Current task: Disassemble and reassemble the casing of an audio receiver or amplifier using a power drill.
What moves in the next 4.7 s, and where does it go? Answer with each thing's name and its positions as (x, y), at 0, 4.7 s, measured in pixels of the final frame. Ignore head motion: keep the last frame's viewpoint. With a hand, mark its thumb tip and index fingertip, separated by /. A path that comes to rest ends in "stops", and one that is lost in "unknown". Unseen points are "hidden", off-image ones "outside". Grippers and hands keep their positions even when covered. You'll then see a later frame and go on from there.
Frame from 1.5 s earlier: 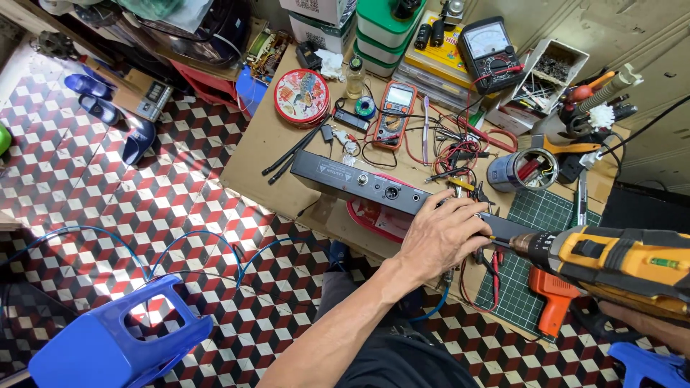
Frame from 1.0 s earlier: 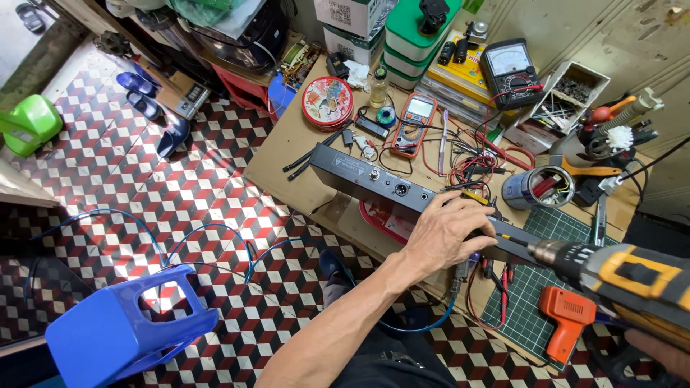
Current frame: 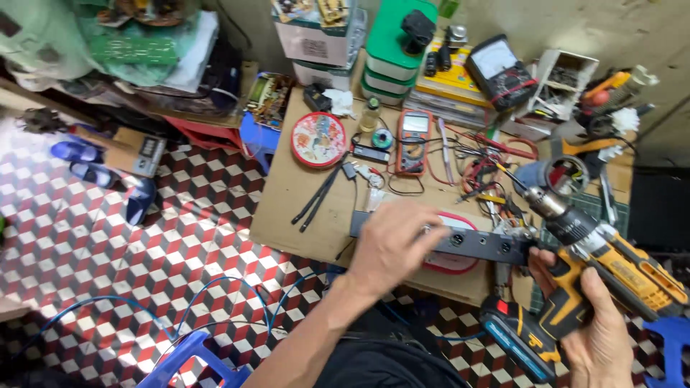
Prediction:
yellow and black cordless drill: (598, 264) (646, 298)
left hand: (431, 229)/(427, 219) (407, 251)/(403, 242)
right hand: (582, 268)/(562, 249) (588, 309)/(597, 281)

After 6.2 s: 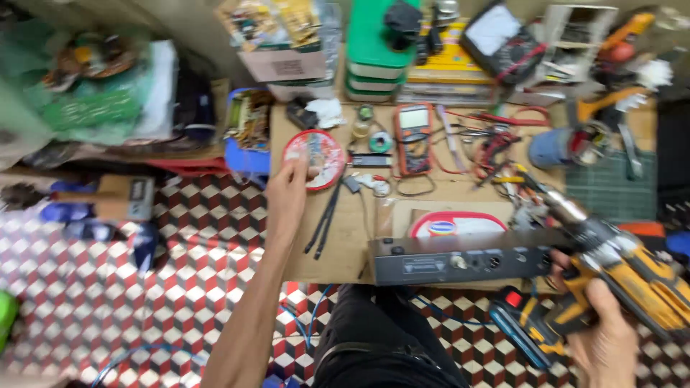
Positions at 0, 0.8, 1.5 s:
yellow and black cordless drill: (615, 275) outside (684, 286)
black audio receiver: (480, 259) (512, 250) (470, 212)
left hand: (308, 161)/(316, 175) (509, 270)/(509, 230) (477, 244)/(443, 228)
right hand: (591, 281)/(591, 252) outside (680, 283)/(662, 270)

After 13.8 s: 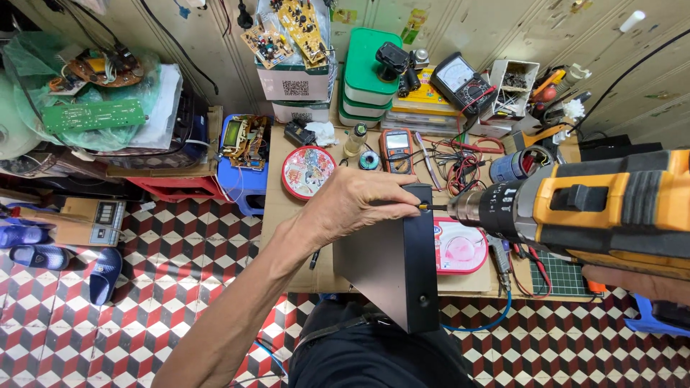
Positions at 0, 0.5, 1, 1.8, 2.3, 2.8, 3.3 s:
yellow and black cordless drill: hidden hidden (614, 264) (498, 209) (488, 206) (479, 204) (470, 201)
black audio receiver: (394, 259) (403, 255) (403, 247) (421, 248) (417, 248) (413, 249) (409, 249)
left hand: (409, 215)/(415, 201) (406, 210)/(410, 200) (397, 199)/(401, 191) (298, 203)/(297, 206) (322, 177)/(317, 177) (327, 172)/(324, 170) (472, 338)/(449, 264)

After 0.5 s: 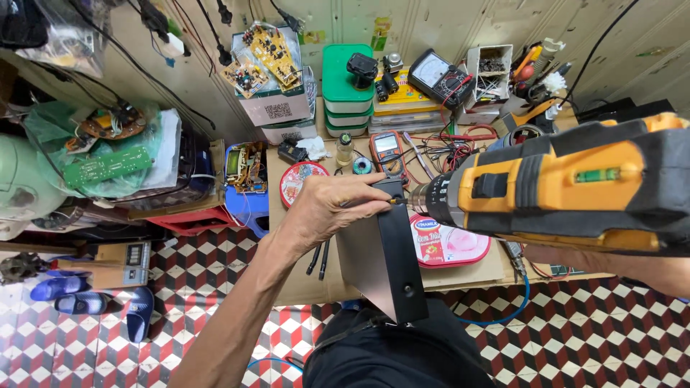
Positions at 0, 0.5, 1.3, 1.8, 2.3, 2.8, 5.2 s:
yellow and black cordless drill: hidden (598, 238) (480, 198) (471, 196) (462, 195) (455, 193) hidden
black audio receiver: (383, 253) (382, 245) (411, 245) (406, 246) (401, 246) (396, 247) (383, 254)
left hand: (381, 209)/(383, 200) (370, 200)/(374, 192) (290, 216)/(290, 219) (314, 187)/(310, 188) (318, 183)/(315, 181) (459, 327)/(427, 256) (431, 296)/(402, 278)

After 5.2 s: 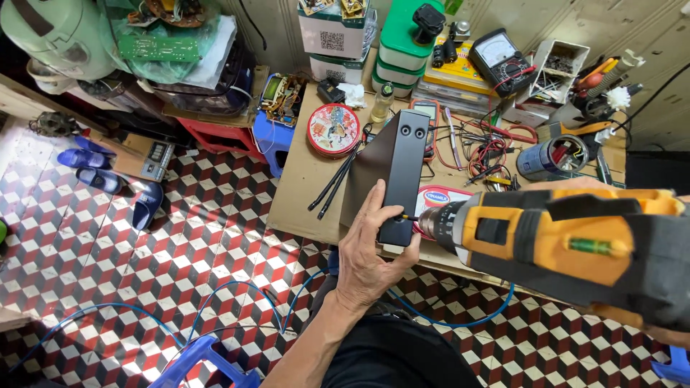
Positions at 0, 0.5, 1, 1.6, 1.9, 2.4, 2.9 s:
yellow and black cordless drill: hidden hidden hidden (543, 266) (632, 285) (541, 316) (580, 319)
black audio receiver: (388, 181) (387, 188) (382, 194) (384, 195) (381, 195) (395, 195) (403, 181)
left hand: (418, 238)/(397, 208) (409, 243)/(388, 216) (399, 235)/(382, 223) (393, 238)/(380, 223) (391, 239)/(375, 231) (398, 241)/(389, 234) (407, 229)/(392, 223)

